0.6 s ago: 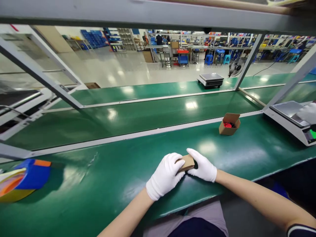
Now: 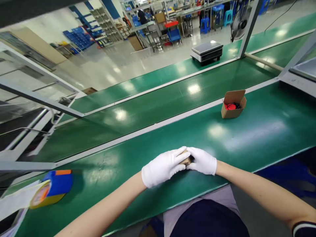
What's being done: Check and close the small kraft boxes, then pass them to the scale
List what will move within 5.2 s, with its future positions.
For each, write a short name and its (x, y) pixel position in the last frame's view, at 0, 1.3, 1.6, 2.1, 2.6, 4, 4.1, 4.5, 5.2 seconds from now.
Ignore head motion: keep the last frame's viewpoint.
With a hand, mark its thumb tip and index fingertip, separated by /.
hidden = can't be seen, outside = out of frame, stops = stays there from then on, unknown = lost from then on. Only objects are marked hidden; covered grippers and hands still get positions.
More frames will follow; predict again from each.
small kraft box: (187, 159) (177, 157) (177, 156) (174, 158) (170, 158) (172, 160) (172, 161) (172, 160) (169, 166)
left hand: (184, 166)/(192, 153) (177, 163)/(184, 157) (177, 159)/(185, 157) (169, 161)/(173, 147) (168, 157)/(170, 146) (178, 167)/(177, 174) (177, 165)/(178, 170) (178, 165)/(181, 166) (167, 164)/(165, 146)
right hand: (186, 166)/(182, 154) (179, 164)/(177, 147) (179, 165)/(178, 149) (182, 166)/(181, 147) (189, 153)/(185, 144) (181, 170)/(176, 157) (182, 170)/(177, 157) (179, 165)/(178, 155) (178, 161)/(177, 155)

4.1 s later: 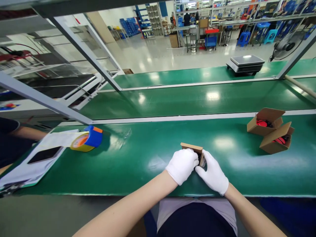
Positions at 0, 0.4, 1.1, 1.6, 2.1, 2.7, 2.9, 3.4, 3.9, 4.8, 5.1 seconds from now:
small kraft box: (195, 154) (193, 156) (186, 158) (179, 158) (181, 158) (186, 156) (186, 155) (188, 155) (200, 146) (188, 133) (188, 133)
small kraft box: (276, 140) (276, 140) (276, 140) (276, 140) (276, 140) (276, 140) (276, 140) (276, 140) (278, 140) (207, 166) (206, 164)
left hand: (196, 160)/(194, 164) (197, 160)/(198, 162) (188, 155)/(188, 139) (184, 163)/(188, 156) (186, 172)/(188, 157) (185, 170)/(183, 166) (187, 170)/(189, 157) (185, 167)/(190, 163) (198, 147)/(197, 135) (198, 170)/(205, 164) (203, 171)/(206, 158)
right hand: (200, 166)/(197, 152) (198, 160)/(198, 151) (198, 156)/(197, 151) (202, 164)/(194, 156) (199, 169)/(196, 157) (201, 168)/(196, 158) (202, 167)/(196, 158) (201, 168)/(196, 158) (299, 135)/(299, 128) (221, 169)/(211, 161) (213, 172)/(208, 157)

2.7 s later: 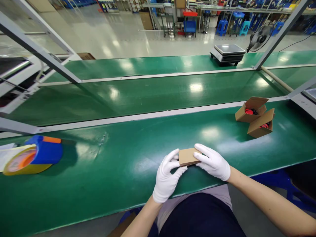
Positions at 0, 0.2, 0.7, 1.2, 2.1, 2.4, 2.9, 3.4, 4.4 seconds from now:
small kraft box: (189, 157) (190, 157) (192, 156) (198, 142) (188, 131) stops
small kraft box: (261, 124) (261, 124) (261, 124) (260, 126) (206, 160) (204, 158) (205, 159) (191, 141) (179, 126)
small kraft box: (250, 111) (250, 111) (250, 111) (250, 111) (250, 111) (250, 111) (250, 111) (252, 112) (211, 156)
left hand: (183, 168)/(181, 164) (185, 167)/(186, 155) (183, 165)/(188, 161) (192, 142)/(190, 130) (197, 166)/(204, 159) (201, 165)/(203, 152) (203, 167)/(210, 158) (188, 147)/(190, 142) (193, 158)/(197, 156)
right hand: (199, 162)/(195, 154) (200, 161)/(195, 154) (200, 163)/(195, 154) (278, 119)/(277, 113) (220, 160)/(209, 155) (213, 164)/(207, 151) (215, 164)/(209, 155) (259, 118)/(266, 107) (227, 156)/(218, 149)

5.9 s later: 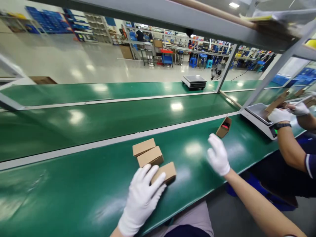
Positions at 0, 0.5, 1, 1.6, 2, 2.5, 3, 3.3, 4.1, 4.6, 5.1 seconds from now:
small kraft box: (144, 147) (144, 147) (144, 147) (144, 147) (144, 147) (144, 147) (144, 147) (144, 147) (144, 147) (144, 147) (128, 153)
small kraft box: (165, 174) (146, 157) (146, 157) (146, 157) (146, 157) (146, 157) (146, 157) (146, 157) (146, 157) (146, 157) (157, 160)
small kraft box: (224, 128) (202, 150) (166, 180) (163, 180) (165, 180) (155, 167) (152, 166) (152, 166) (152, 166) (152, 166) (172, 164)
small kraft box: hidden hidden hidden hidden (227, 129) (228, 132) (179, 176) (176, 178) (174, 182) (152, 185) (177, 170)
left hand: (161, 183)/(165, 176) (170, 177)/(171, 164) (161, 177)/(166, 168) (165, 188)/(168, 178) (166, 189)/(168, 179) (150, 174)/(150, 168) (174, 178)/(170, 163) (169, 181)/(171, 170) (175, 193)/(178, 183) (128, 155)/(122, 143) (137, 152)/(137, 147)
right hand: (211, 149)/(210, 137) (208, 141)/(207, 143) (178, 170)/(175, 167) (178, 181)/(170, 174) (175, 186)/(168, 176) (236, 122)/(235, 119) (189, 168)/(184, 169) (184, 171)/(180, 168) (185, 188)/(177, 179) (164, 188)/(161, 172) (177, 178)/(173, 150)

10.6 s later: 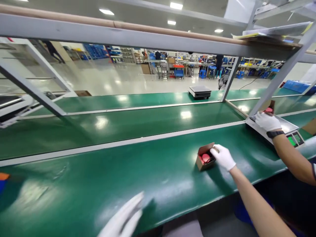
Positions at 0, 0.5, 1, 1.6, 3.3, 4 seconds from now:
small kraft box: (205, 157) (175, 169) (174, 174) (163, 178) (148, 154) (148, 154)
small kraft box: (269, 110) (269, 110) (269, 110) (269, 110) (170, 170) (165, 171)
left hand: (145, 206)/(149, 191) (176, 179)/(177, 180) (166, 175)/(168, 170) (160, 190)/(164, 176) (166, 168)/(164, 157) (163, 179)/(164, 169)
right hand: (212, 149)/(211, 152) (182, 166)/(179, 165) (179, 172)/(178, 169) (172, 186)/(168, 170) (179, 162)/(176, 160) (173, 176)/(167, 165)

